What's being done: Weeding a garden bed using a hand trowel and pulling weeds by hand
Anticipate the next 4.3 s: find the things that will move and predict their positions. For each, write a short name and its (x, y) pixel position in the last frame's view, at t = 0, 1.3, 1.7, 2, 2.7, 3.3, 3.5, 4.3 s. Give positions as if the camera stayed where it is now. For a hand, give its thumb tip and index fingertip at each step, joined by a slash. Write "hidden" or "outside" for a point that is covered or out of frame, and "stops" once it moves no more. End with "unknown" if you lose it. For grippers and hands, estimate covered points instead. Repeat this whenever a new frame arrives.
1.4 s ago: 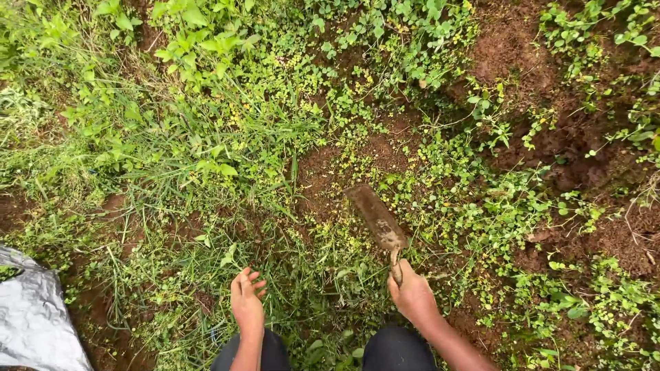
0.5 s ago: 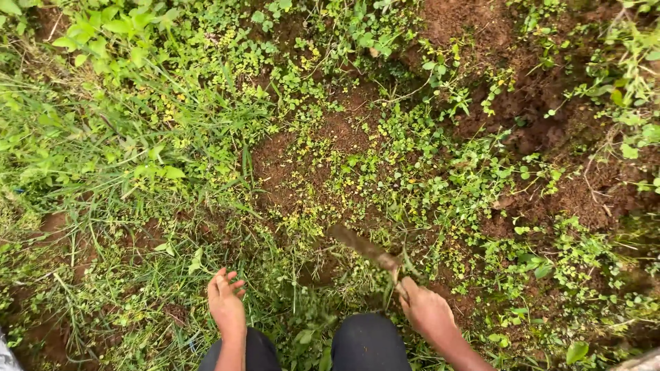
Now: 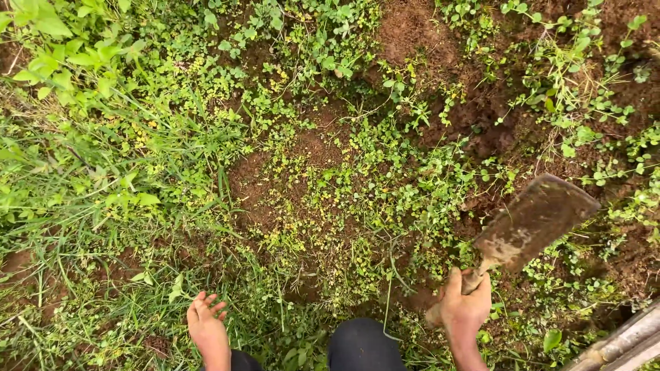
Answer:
flat-bladed hand trowel with wooden handle: (513, 239) (405, 216) (403, 213) (401, 206) (395, 209) (385, 218) (425, 197) (388, 197)
left hand: (198, 304)/(205, 293) (191, 306)/(197, 294) (191, 306)/(197, 295) (189, 307)/(198, 295) (187, 309)/(194, 297) (189, 310)/(193, 297) (188, 311)/(192, 297) (183, 313)/(191, 300)
right hand: (455, 271)/(458, 277) (404, 267)/(407, 271) (403, 263)/(408, 268) (397, 254)/(402, 259) (397, 255)/(402, 261) (384, 265)/(387, 268) (402, 245)/(405, 251) (378, 246)/(380, 248)

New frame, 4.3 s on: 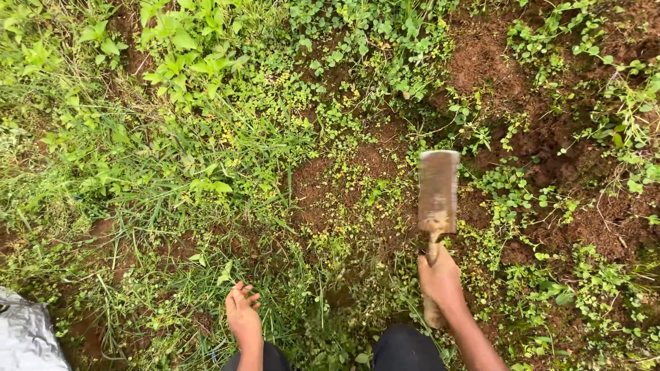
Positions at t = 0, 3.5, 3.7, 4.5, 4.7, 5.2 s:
flat-bladed hand trowel with wooden handle: (437, 214) (292, 203) (293, 206) (325, 124) (297, 158) (298, 145)
right hand: (422, 260)/(424, 263) (304, 228)/(304, 225) (306, 234)/(309, 226) (313, 167)/(310, 175) (302, 192)/(299, 199) (301, 179)/(297, 189)

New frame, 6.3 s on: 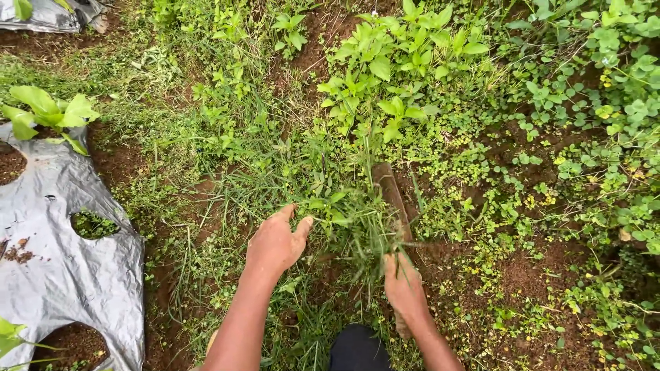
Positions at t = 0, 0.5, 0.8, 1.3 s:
flat-bladed hand trowel with wooden handle: (397, 227) (380, 238) (409, 210) (372, 224)
left hand: (310, 218)/(291, 203) (309, 220)/(289, 204) (309, 226)/(289, 209) (311, 241)/(290, 226)
right hand: (388, 259)/(398, 251) (378, 271)/(373, 277) (396, 240)/(389, 248) (365, 253)/(361, 259)

